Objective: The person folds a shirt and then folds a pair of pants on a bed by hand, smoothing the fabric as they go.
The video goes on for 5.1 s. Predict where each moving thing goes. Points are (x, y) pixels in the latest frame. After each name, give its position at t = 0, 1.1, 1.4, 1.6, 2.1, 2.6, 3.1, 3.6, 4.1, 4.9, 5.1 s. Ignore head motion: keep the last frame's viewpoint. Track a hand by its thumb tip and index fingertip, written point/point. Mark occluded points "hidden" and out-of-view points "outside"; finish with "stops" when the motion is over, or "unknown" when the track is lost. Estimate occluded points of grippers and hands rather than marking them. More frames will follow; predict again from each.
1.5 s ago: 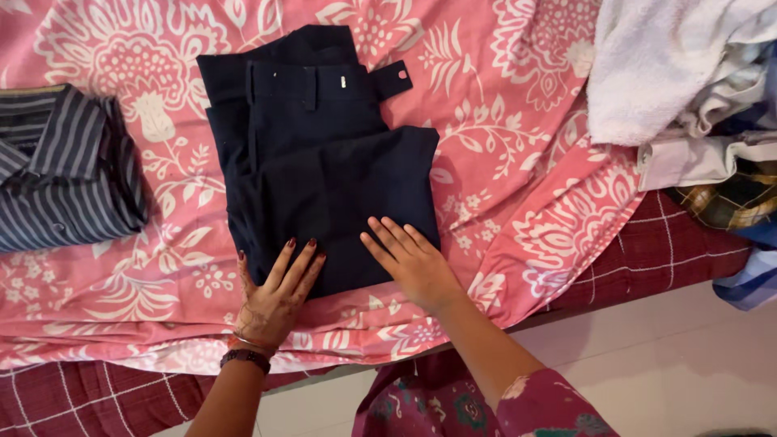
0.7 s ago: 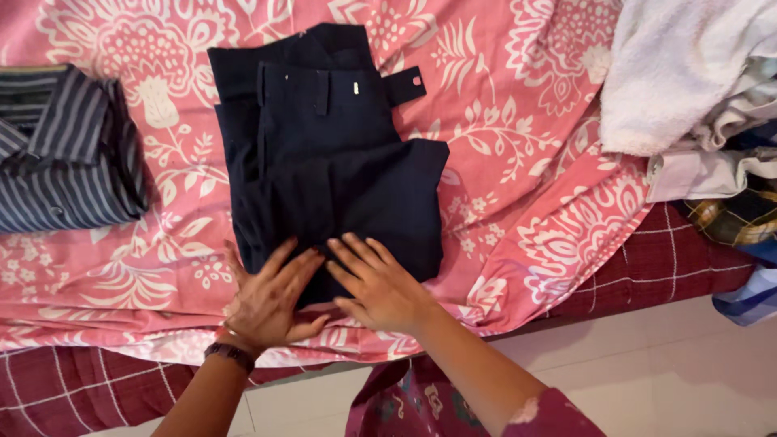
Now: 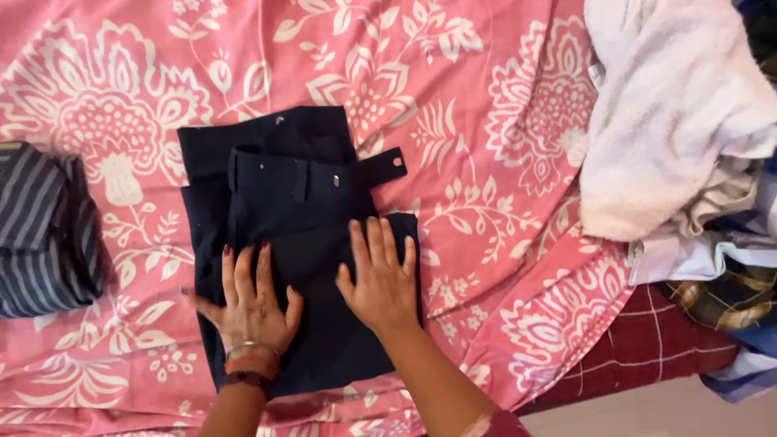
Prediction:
navy blue pants: (301, 249) (282, 260) (283, 265) (283, 282) (280, 294) (280, 294) (277, 300) (273, 296) (284, 234) stops
left hand: (290, 280)/(262, 242) (295, 291)/(279, 287) (288, 287)/(263, 277) (281, 304)/(269, 305) (291, 326)/(271, 284) (289, 429)/(276, 355) (256, 405)/(271, 354) (232, 290)/(240, 269) (294, 214)/(268, 171) (267, 211)/(240, 171) (282, 216)/(269, 171)
right hand: (343, 266)/(356, 219) (309, 305)/(335, 275) (313, 278)/(336, 266) (323, 303)/(342, 305) (324, 322)/(340, 272) (321, 412)/(316, 347) (349, 383)/(333, 342) (348, 266)/(346, 256) (300, 207)/(305, 162) (314, 207)/(330, 160) (310, 222)/(310, 173)

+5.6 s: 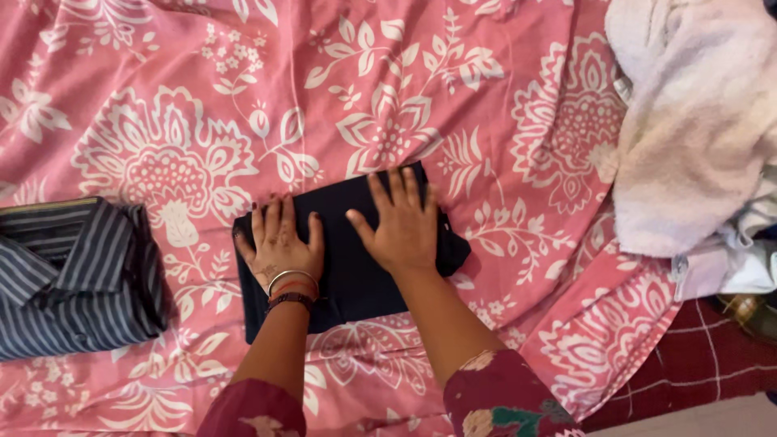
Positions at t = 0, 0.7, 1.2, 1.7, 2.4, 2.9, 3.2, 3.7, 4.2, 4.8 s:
navy blue pants: (345, 251) (345, 251) (345, 251) (345, 251) (336, 250) (324, 270) (271, 264) (222, 247) (181, 238) (181, 238)
left hand: (314, 218)/(286, 193) (349, 330)/(331, 266) (306, 309)/(320, 271) (314, 297)/(302, 267) (305, 290)/(248, 275) (264, 246)/(275, 255) (234, 215)/(196, 203) (227, 198)/(191, 142) (260, 233)/(260, 188) (276, 250)/(254, 201)
right hand: (345, 216)/(369, 173) (348, 331)/(346, 271) (371, 301)/(343, 268) (361, 283)/(350, 244) (358, 269)/(417, 202) (370, 250)/(399, 219) (319, 284)/(336, 283) (231, 318)/(263, 305) (244, 285)/(284, 247) (260, 292)/(295, 248)

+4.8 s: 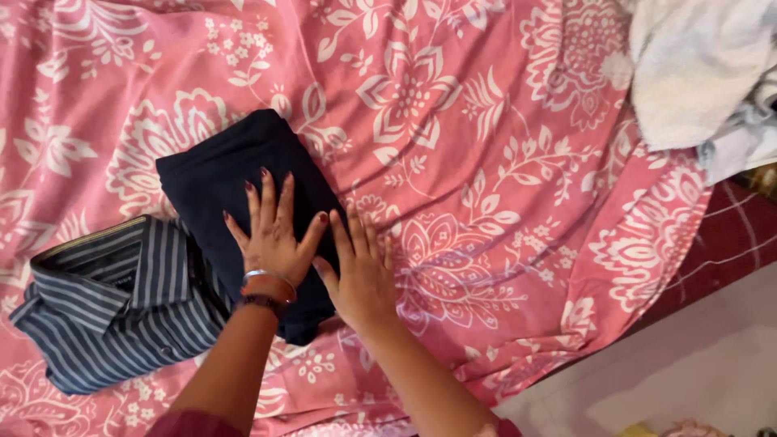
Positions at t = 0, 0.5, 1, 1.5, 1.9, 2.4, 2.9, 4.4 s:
left hand: (321, 220)/(289, 178) (85, 205)/(302, 106) unknown
right hand: (317, 261)/(338, 214) (749, 37)/(547, 31) unknown

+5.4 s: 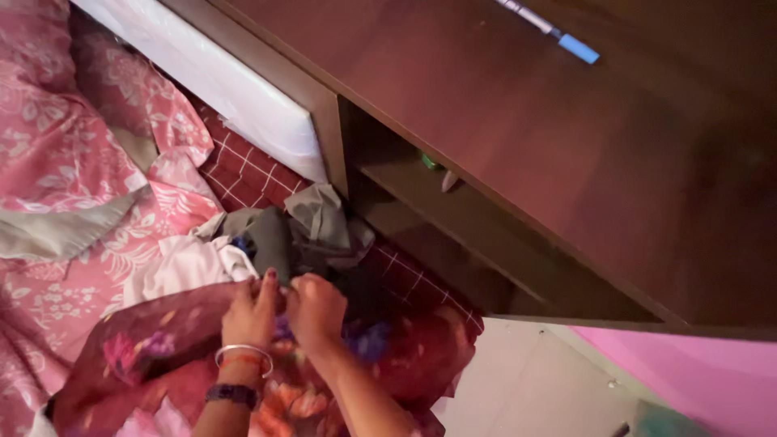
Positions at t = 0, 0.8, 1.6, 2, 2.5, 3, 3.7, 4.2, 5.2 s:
maroon floral scarf: (285, 358) outside stops
dark charcoal trousers: (279, 249) outside outside outside (101, 370) (193, 307) (204, 209) outside outside
left hand: (271, 277)/(260, 280) (103, 375)/(92, 387) unknown
right hand: (288, 290)/(296, 295) (116, 364)/(77, 352) unknown

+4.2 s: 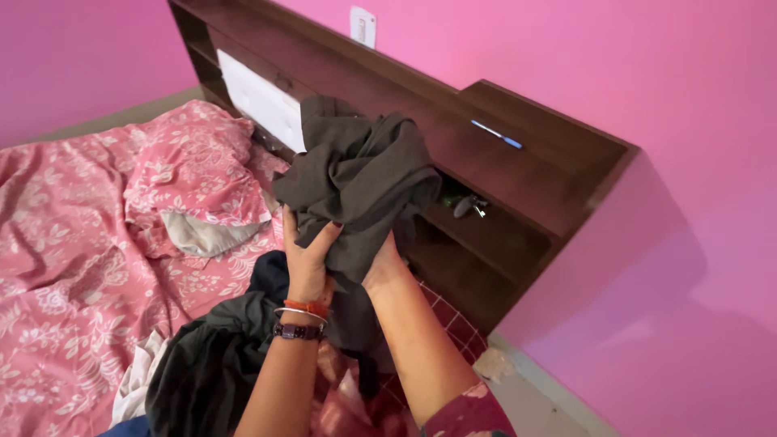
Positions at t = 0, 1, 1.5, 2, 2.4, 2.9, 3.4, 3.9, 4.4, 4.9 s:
dark charcoal trousers: (358, 194) outside outside outside outside outside outside outside outside outside
left hand: (337, 221)/(305, 188) outside outside outside outside outside outside outside outside outside
right hand: (368, 187)/(330, 181) (272, 431)/(226, 418) outside outside outside outside outside outside outside outside

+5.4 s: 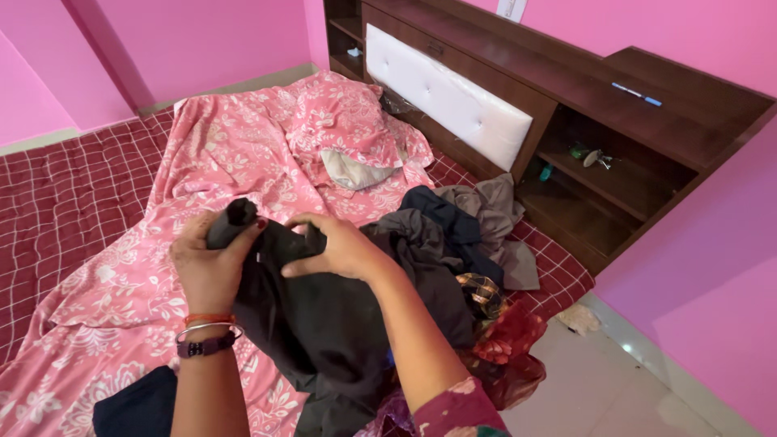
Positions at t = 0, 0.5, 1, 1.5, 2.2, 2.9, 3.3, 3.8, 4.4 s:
dark charcoal trousers: (310, 310) (327, 305) (260, 252) (54, 234) (85, 337) (65, 391) (69, 409) (144, 351) (200, 351)
left hand: (259, 226)/(239, 225) (324, 252)/(273, 188) (197, 176)/(134, 166) outside outside outside outside (102, 292)/outside (131, 304)/(79, 269)
right hand: (293, 269)/(293, 230) (299, 219)/(300, 198) (261, 196)/(266, 186) outside (95, 166)/(75, 161) (18, 305)/outside (46, 324)/(62, 305) (47, 301)/(40, 280) (160, 327)/(103, 294)

